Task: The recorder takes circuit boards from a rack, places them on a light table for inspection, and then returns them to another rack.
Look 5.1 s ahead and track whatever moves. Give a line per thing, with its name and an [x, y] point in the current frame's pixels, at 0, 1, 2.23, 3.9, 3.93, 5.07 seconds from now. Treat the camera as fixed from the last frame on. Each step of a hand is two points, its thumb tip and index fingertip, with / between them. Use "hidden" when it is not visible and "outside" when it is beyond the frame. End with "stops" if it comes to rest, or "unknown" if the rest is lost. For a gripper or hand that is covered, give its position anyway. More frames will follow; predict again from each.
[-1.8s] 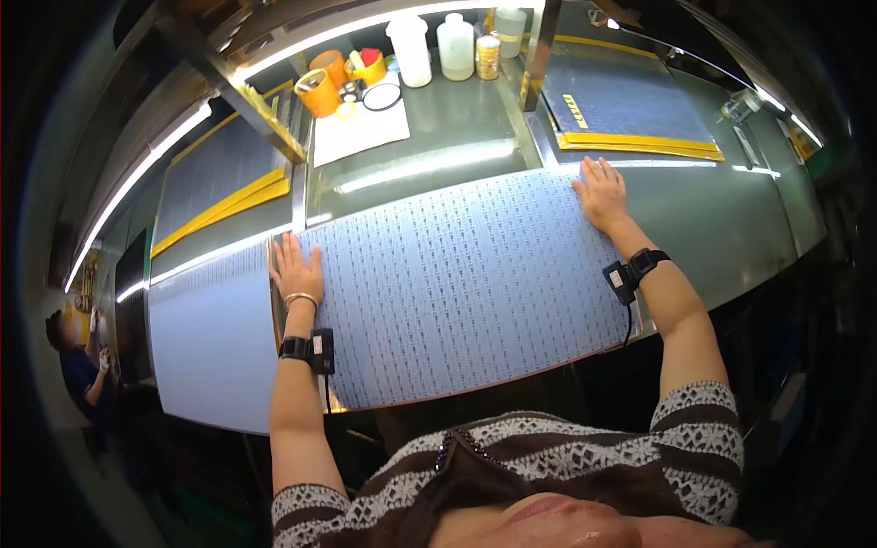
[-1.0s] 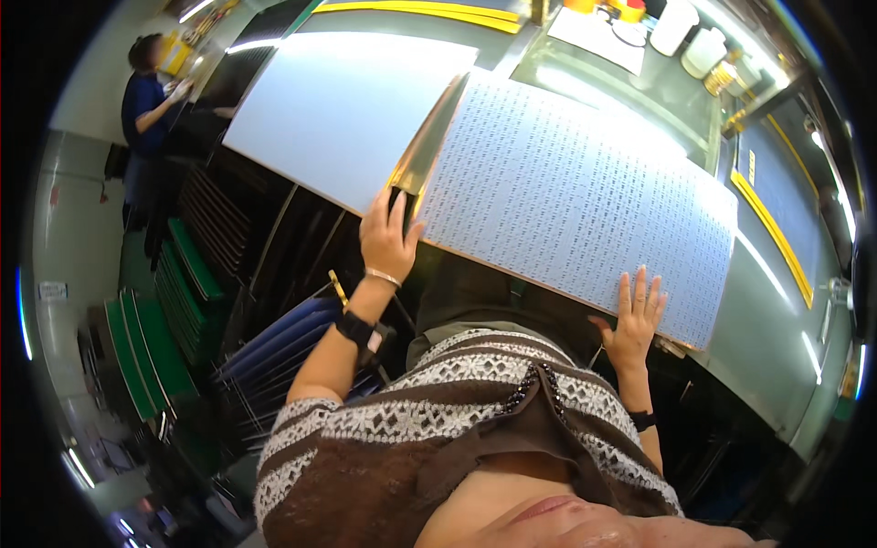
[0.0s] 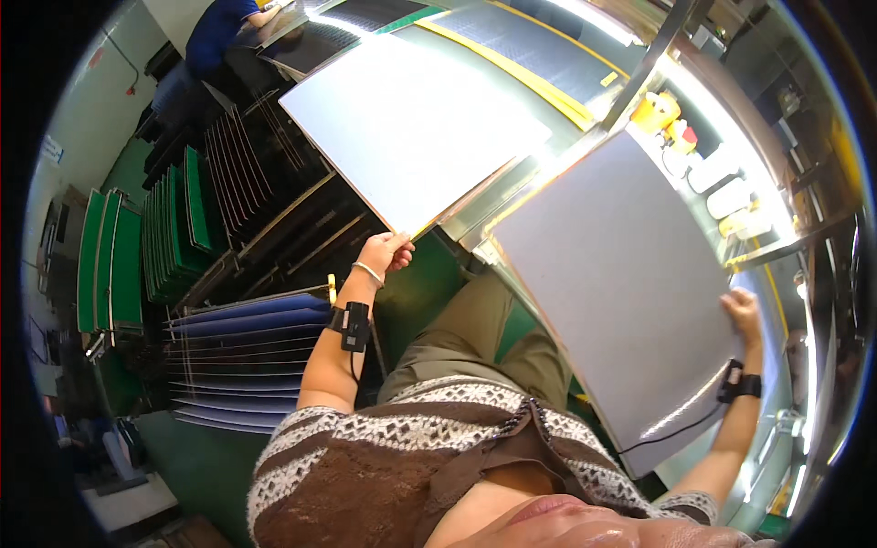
pale blue circuit board: [628, 295] [480, 25] [406, 133] [188, 330] [189, 330] [223, 318]
pale blue circuit board: [411, 126] [582, 277] stops
transparent patterned film: hidden hidden [388, 118] [414, 142] [416, 143] [419, 156]
left hand: [406, 230]/[408, 246] [265, 146]/[330, 119] [370, 155]/[372, 146] [131, 340]/[131, 342] [134, 339]/[135, 341] [178, 317]/[178, 323]
right hand: [727, 299]/[735, 301] [546, 124]/[528, 99] [441, 184]/[438, 179] [556, 218]/[527, 209] stops

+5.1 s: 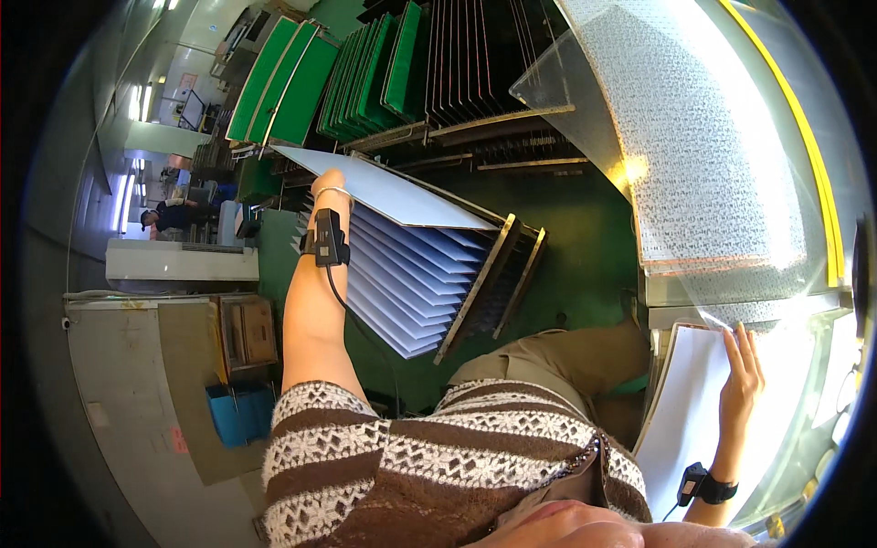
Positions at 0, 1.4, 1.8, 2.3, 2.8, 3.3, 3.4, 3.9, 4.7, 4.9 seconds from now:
pale blue circuit board: [386, 192] [381, 195] [383, 194] [430, 205] hidden hidden hidden hidden hidden hidden
transparent patterned film: [678, 171] [681, 167] [681, 164] [690, 147] [736, 330] [690, 463] [687, 477] [686, 502] [689, 496] [694, 485]
left hand: [337, 172]/[336, 175] [334, 177]/[332, 181] [336, 170]/[335, 175] [395, 147]/[376, 157] [602, 188]/[618, 186] [631, 305]/[646, 294] [635, 273]/[646, 266] [697, 274]/[698, 269] [689, 263]/[686, 257] [688, 256]/[683, 250]
right hand: [743, 358]/[732, 333] [744, 353]/[735, 329] [745, 356]/[735, 330] [792, 366]/[792, 333] [696, 512]/[694, 500] outside/[586, 547] outside outside outside outside

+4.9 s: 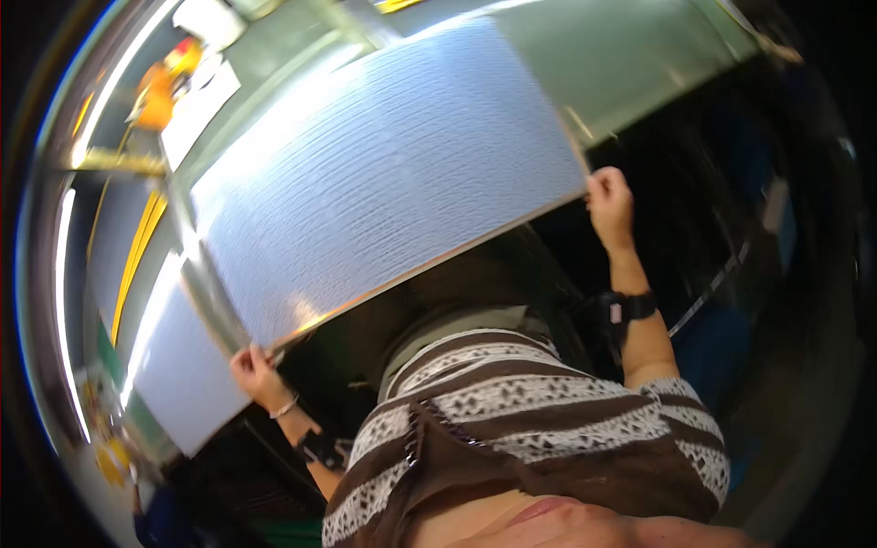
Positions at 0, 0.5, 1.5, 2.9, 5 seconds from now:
transparent patterned film: [384, 188] [356, 208] [377, 203] [374, 195] hidden
left hand: [252, 344]/[252, 350] [287, 338]/[283, 348] [302, 359]/[292, 336] [361, 272]/[355, 278] [474, 335]/[466, 322]
right hand: [592, 177]/[594, 182] [613, 162]/[614, 168] [550, 95]/[532, 75] [629, 154]/[613, 164] [243, 268]/[252, 255]

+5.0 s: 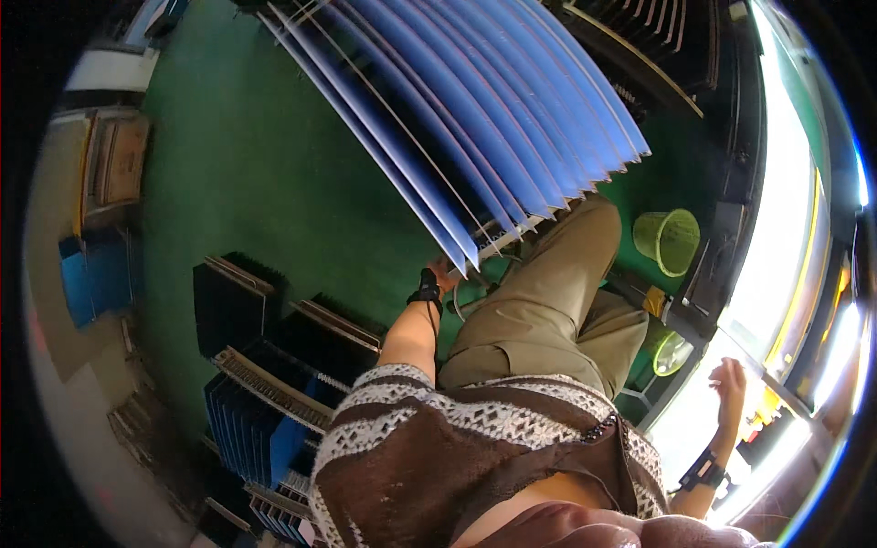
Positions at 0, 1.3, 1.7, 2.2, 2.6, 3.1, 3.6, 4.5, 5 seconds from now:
pale blue circuit board: hidden hidden hidden hidden hidden hidden hidden [433, 76] [456, 69]
left hand: [433, 253]/[446, 254] [449, 246]/[461, 243] [455, 242]/[464, 238] [461, 239]/[473, 237] [436, 242]/[450, 239] [397, 245]/[413, 242] [224, 271]/[233, 281] [439, 7]/[427, 11] outside
right hand: [728, 362]/[720, 362] [672, 395]/[693, 386] [671, 399]/[680, 392] [678, 408]/[687, 408] [675, 409]/[687, 407] [682, 404]/[688, 403] [664, 394]/[667, 397] [675, 430]/[673, 428] [677, 413]/[675, 410]

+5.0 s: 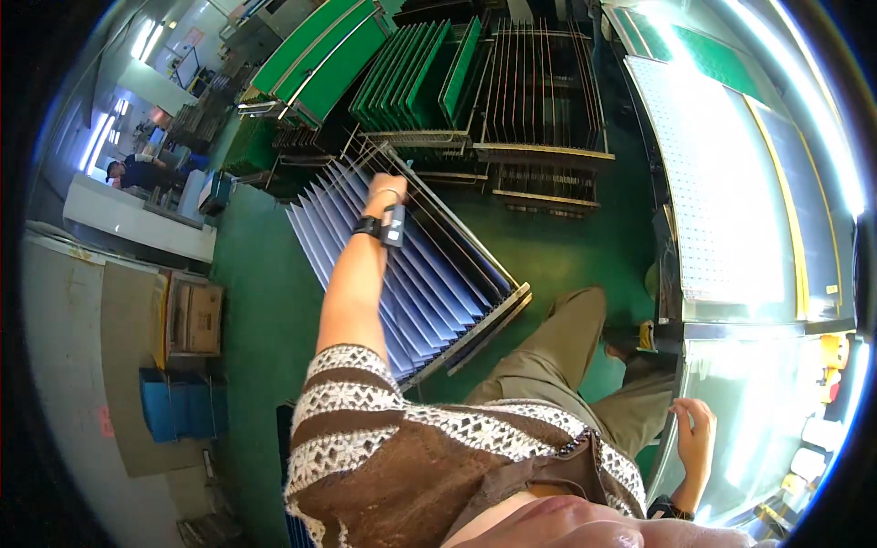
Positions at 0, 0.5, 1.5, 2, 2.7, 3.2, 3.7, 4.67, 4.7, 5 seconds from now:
pale blue circuit board: [432, 233] [414, 163] [740, 276] [752, 194] [738, 280] [757, 303] hidden [756, 387] stops
left hand: [399, 181]/[396, 189] [264, 4]/[250, 44] [646, 146]/[655, 150] outside/[731, 13] [701, 111]/[711, 122] [723, 134]/[734, 140] unknown
right hand: [683, 407]/[681, 406] [571, 316]/[503, 344] [761, 424]/[766, 404] unknown

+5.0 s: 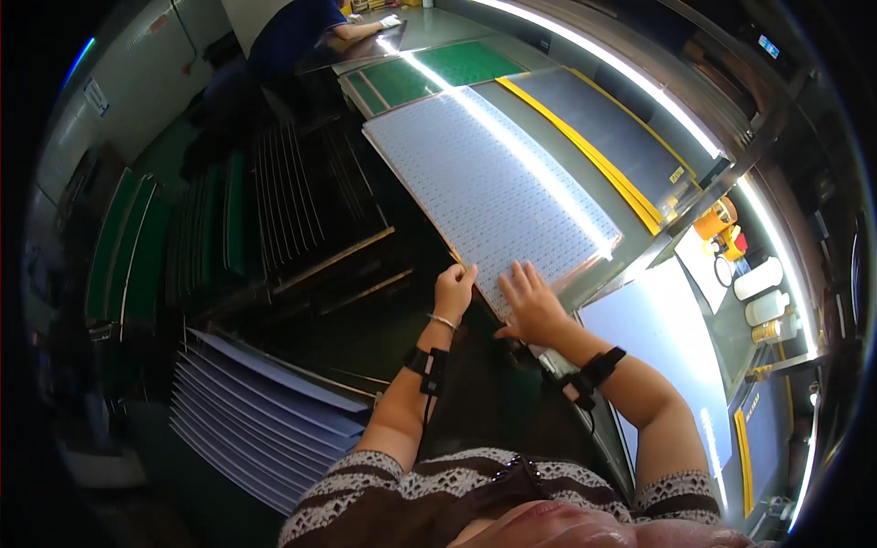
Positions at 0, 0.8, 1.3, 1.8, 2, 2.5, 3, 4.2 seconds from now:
pale blue circuit board: hidden [485, 209] [478, 227] [472, 220] [469, 217] [472, 206] [485, 214] [485, 214]
circuit board with dashed pattern: [491, 192] [589, 111] hidden hidden hidden hidden hidden hidden
transparent patterned film: hidden [485, 209] [478, 229] [469, 223] [464, 221] [583, 99] [715, 281] [610, 393]
left hand: [474, 266]/[467, 283] [461, 214]/[479, 217] [439, 248]/[443, 243] [391, 250]/[427, 239] [385, 256]/[429, 245] [428, 250]/[431, 255] [406, 181]/[446, 190] [496, 285]/[495, 282]
right hand: [498, 325]/[505, 276] [751, 118]/[751, 118] [545, 302]/[562, 293] [482, 355]/[480, 340] [499, 331]/[497, 325] [669, 32]/[652, 29] [814, 408]/[816, 396] [612, 499]/[615, 498]

